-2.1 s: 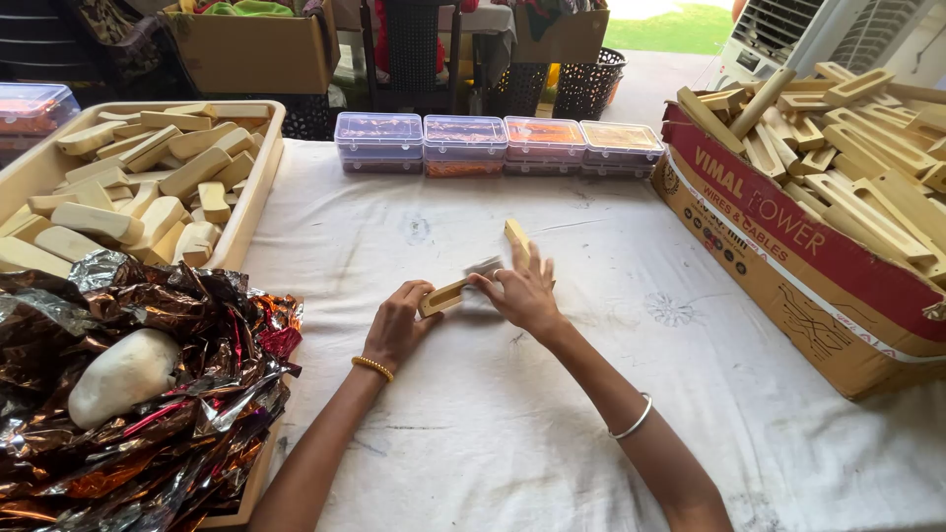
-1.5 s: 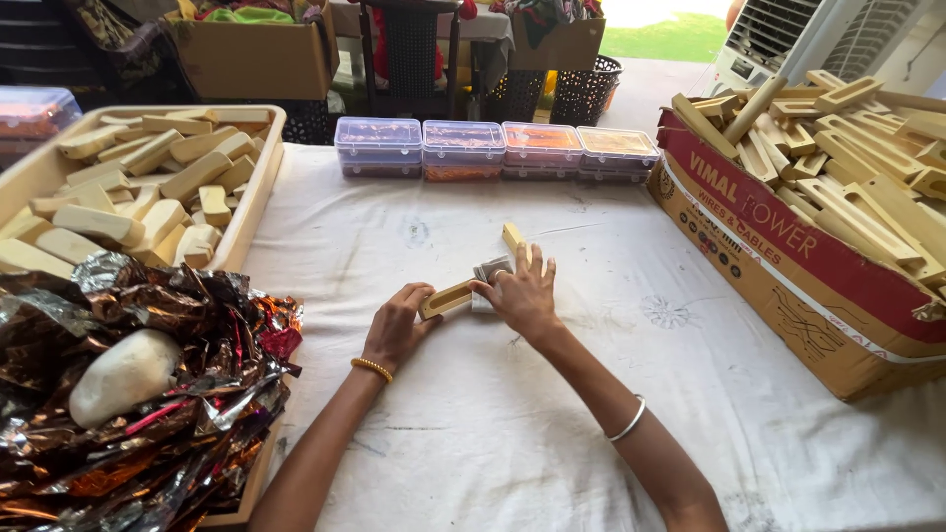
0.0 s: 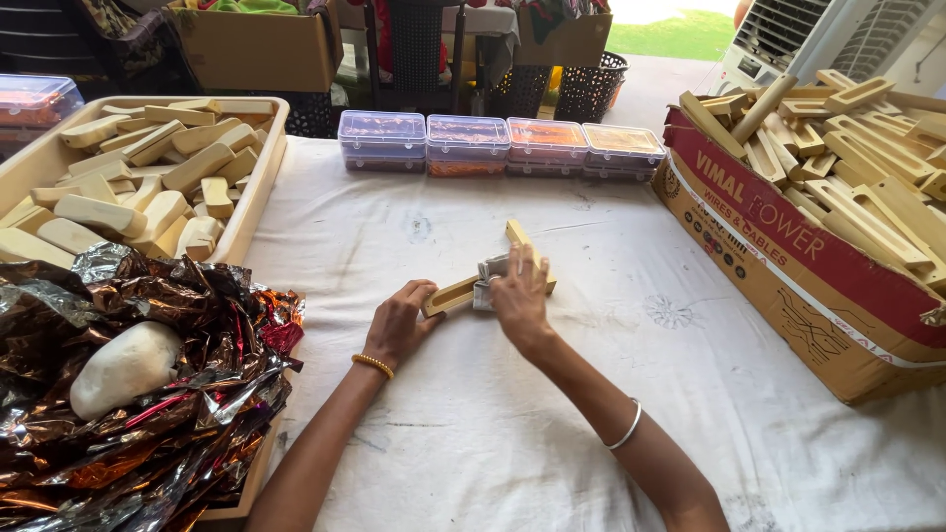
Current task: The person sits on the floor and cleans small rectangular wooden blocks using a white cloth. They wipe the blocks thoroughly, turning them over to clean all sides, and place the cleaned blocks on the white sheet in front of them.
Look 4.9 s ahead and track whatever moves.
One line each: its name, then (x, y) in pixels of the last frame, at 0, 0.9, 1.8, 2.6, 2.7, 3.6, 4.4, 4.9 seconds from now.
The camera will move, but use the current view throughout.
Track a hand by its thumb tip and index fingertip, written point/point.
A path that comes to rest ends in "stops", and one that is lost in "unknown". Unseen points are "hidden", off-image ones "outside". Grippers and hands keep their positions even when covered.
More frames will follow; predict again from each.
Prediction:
slotted wooden block: (460, 293) (458, 293) (475, 286) (464, 290) (464, 292) (439, 301) (457, 293) (441, 295)
small grey-white cloth: (489, 282) (487, 272) (446, 297) (494, 269) (492, 271) (458, 288) (470, 289) (456, 284)
right hand: (503, 307)/(507, 303) (464, 295)/(491, 293) (443, 319)/(445, 304) (471, 296)/(500, 289) (473, 306)/(500, 297) (459, 307)/(458, 291) (477, 298)/(473, 288) (461, 303)/(458, 292)

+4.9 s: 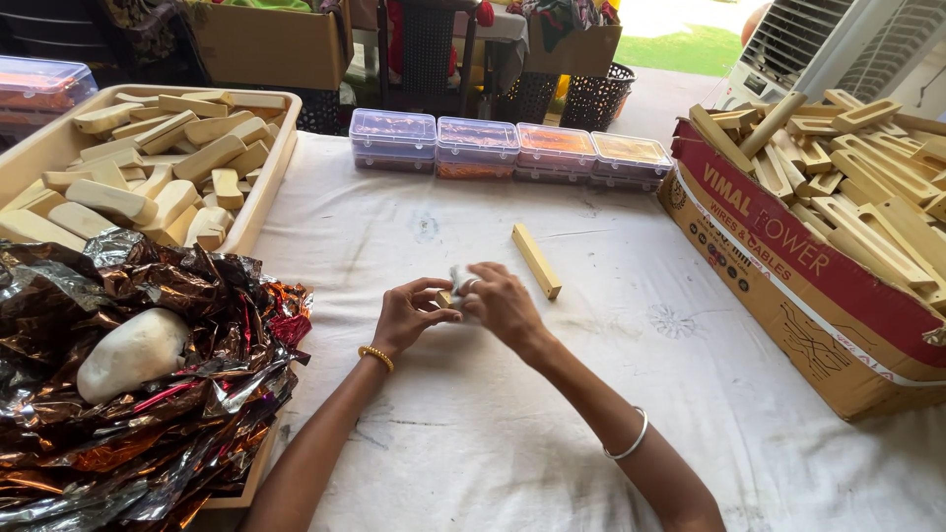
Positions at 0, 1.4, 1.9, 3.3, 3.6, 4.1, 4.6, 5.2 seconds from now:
slotted wooden block: (446, 299) (472, 289) (518, 293) (481, 301) (514, 299) (480, 299) (465, 278) (449, 291)
small grey-white cloth: (461, 288) (505, 286) (457, 299) (507, 296) (452, 305) (516, 293) (475, 255) (462, 260)
left hand: (456, 314)/(451, 285) (455, 308)/(451, 281) (456, 313)/(440, 259) (442, 311)/(440, 272) (441, 311)/(442, 275) (442, 311)/(445, 287) (459, 293)/(448, 282) (462, 297)/(456, 280)
right hand: (465, 307)/(462, 296) (515, 288)/(507, 282) (459, 305)/(454, 285) (531, 299)/(526, 288) (471, 310)/(456, 290) (539, 297)/(533, 285) (485, 271)/(478, 237) (483, 272)/(456, 255)

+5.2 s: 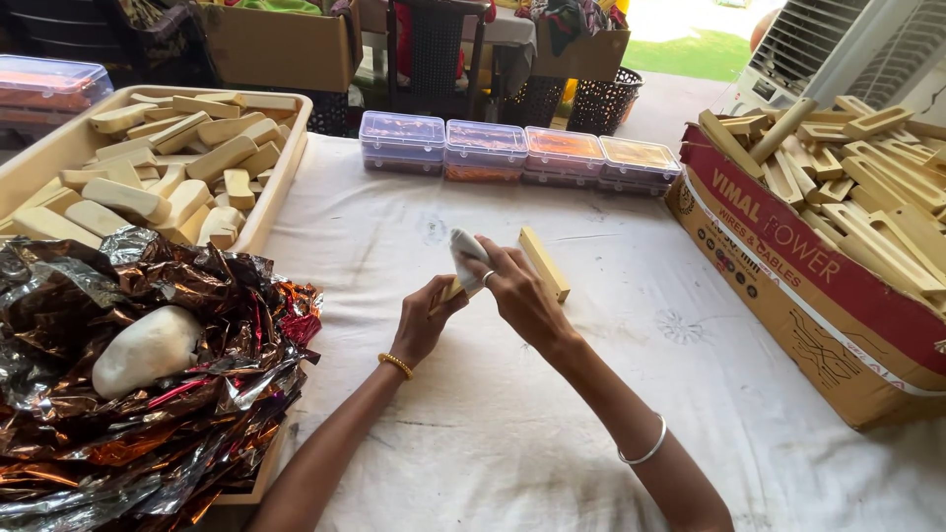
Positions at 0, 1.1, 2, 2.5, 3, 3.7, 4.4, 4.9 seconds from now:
slotted wooden block: (454, 291) (461, 284) (455, 283) (469, 292) (471, 287) (471, 278) (458, 294) (459, 294)
small grey-white cloth: (467, 260) (484, 249) (466, 292) (481, 268) (481, 290) (487, 300) (461, 283) (482, 298)
left hand: (467, 297)/(460, 281) (464, 297)/(458, 281) (460, 301)/(458, 284) (470, 328)/(463, 312) (468, 326)/(461, 315) (477, 315)/(459, 289) (447, 286)/(449, 276) (452, 291)/(447, 276)
right hand: (487, 273)/(461, 255) (484, 274)/(482, 242) (468, 293)/(462, 276) (486, 275)/(489, 252) (483, 293)/(480, 272) (488, 298)/(488, 279) (472, 296)/(468, 273) (490, 295)/(476, 271)

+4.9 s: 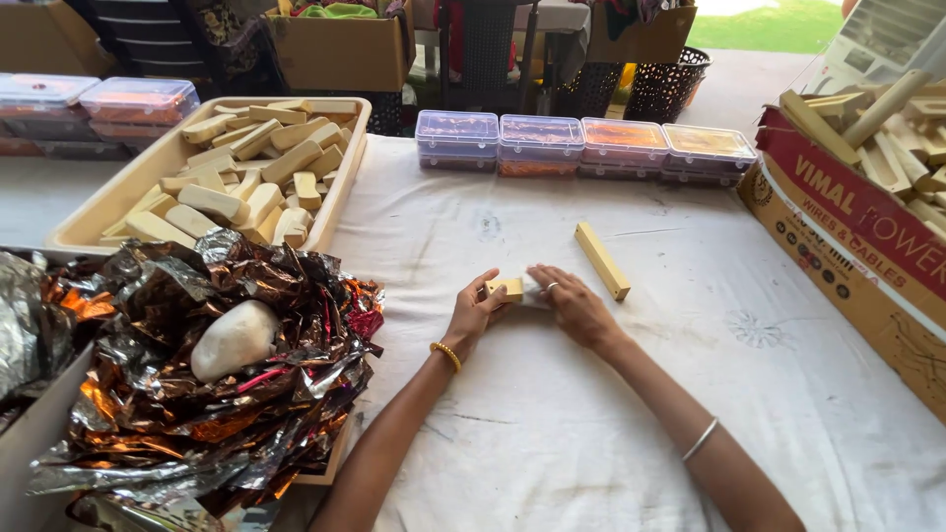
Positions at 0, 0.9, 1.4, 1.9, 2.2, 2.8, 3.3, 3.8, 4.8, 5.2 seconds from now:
slotted wooden block: (511, 290) (516, 290) (529, 286) (522, 289) (518, 288) (518, 292) (538, 287) (521, 290) (530, 289) (531, 282)
small grey-white cloth: (535, 294) (528, 289) (554, 284) (542, 281) (536, 280) (530, 277) (522, 282) (537, 280) (568, 275) (569, 276)
left hand: (504, 287)/(499, 272) (482, 271)/(500, 271) (491, 275)/(507, 272) (491, 274)/(510, 272) (491, 276)/(504, 272) (503, 282)/(508, 269) (521, 299)/(516, 267) (512, 291)/(502, 262) (522, 296)/(512, 268) (521, 298)/(516, 282)
right hand: (543, 291)/(529, 267) (521, 308)/(523, 270) (533, 299)/(561, 263) (549, 295)/(542, 265) (538, 299)/(542, 267) (527, 306)/(526, 269) (530, 301)/(519, 276) (546, 292)/(536, 267) (573, 273)/(569, 259) (577, 272)/(569, 260)

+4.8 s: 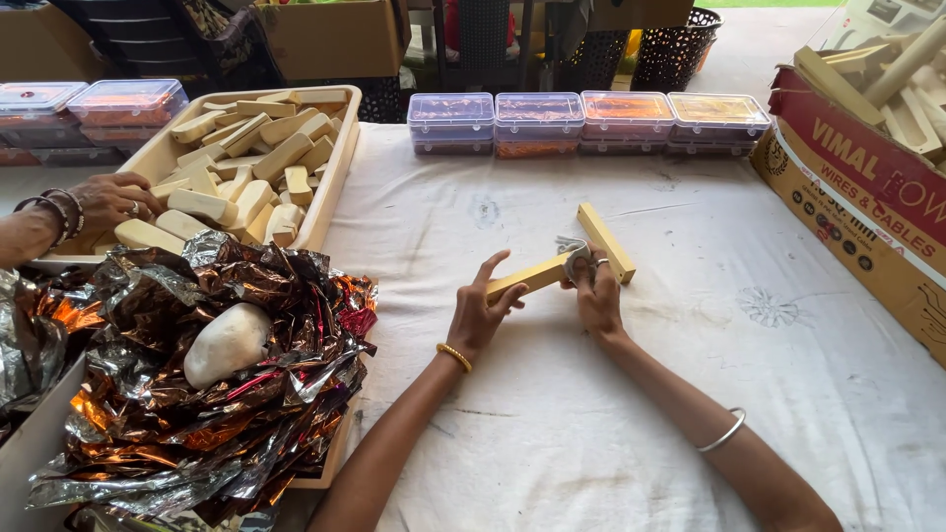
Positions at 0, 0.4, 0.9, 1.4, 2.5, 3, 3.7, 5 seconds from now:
left hand: (524, 283)/(513, 255) (524, 285)/(519, 269) (527, 288)/(523, 267) (524, 286)/(519, 267) (525, 291)/(521, 275) (522, 287)/(517, 274) stops

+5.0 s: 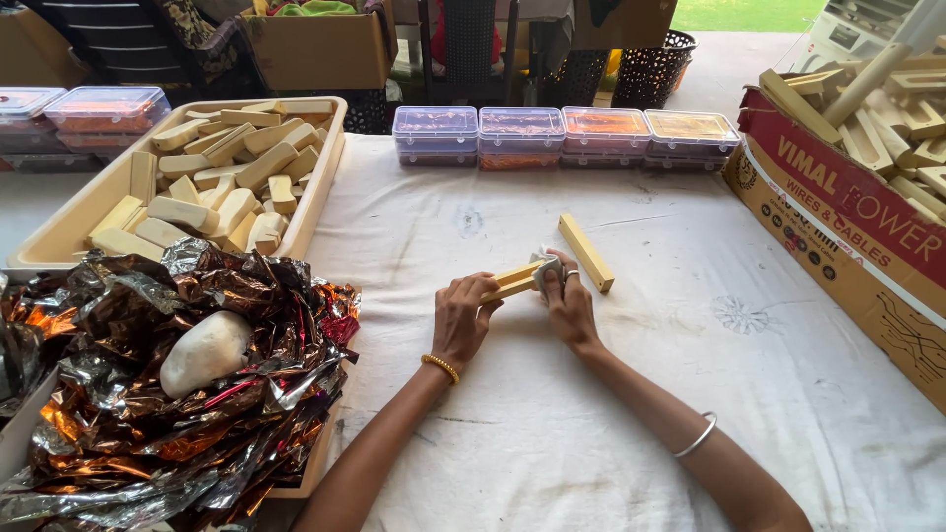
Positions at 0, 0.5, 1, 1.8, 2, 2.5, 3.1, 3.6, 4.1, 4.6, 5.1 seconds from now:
slotted wooden block: (514, 281) (514, 275) (512, 278) (532, 273) (529, 262) (536, 271) (540, 273) (539, 277) (541, 281) stops
small grey-white cloth: (545, 269) (547, 267) (540, 269) (570, 264) (537, 284) (556, 265) (544, 277) (548, 279) (553, 275) (562, 275) (558, 266)
left hand: (502, 300)/(496, 285) (500, 297)/(496, 284) (499, 301)/(495, 290) (501, 304)/(494, 273) (504, 300)/(494, 268) (516, 319)/(507, 277) (519, 326)/(511, 278) (523, 332)/(515, 281) (525, 335)/(517, 282) (527, 329)/(520, 285) (522, 318)/(520, 289)
right hand: (549, 269)/(550, 250) (545, 272)/(553, 246) (539, 276)/(542, 247) (574, 257)/(561, 259) (568, 275)/(536, 290) (572, 258)/(556, 251) (560, 265)/(545, 271) (560, 266)/(544, 270) (570, 260)/(555, 262) (580, 257)/(568, 264) (593, 252)/(572, 245)

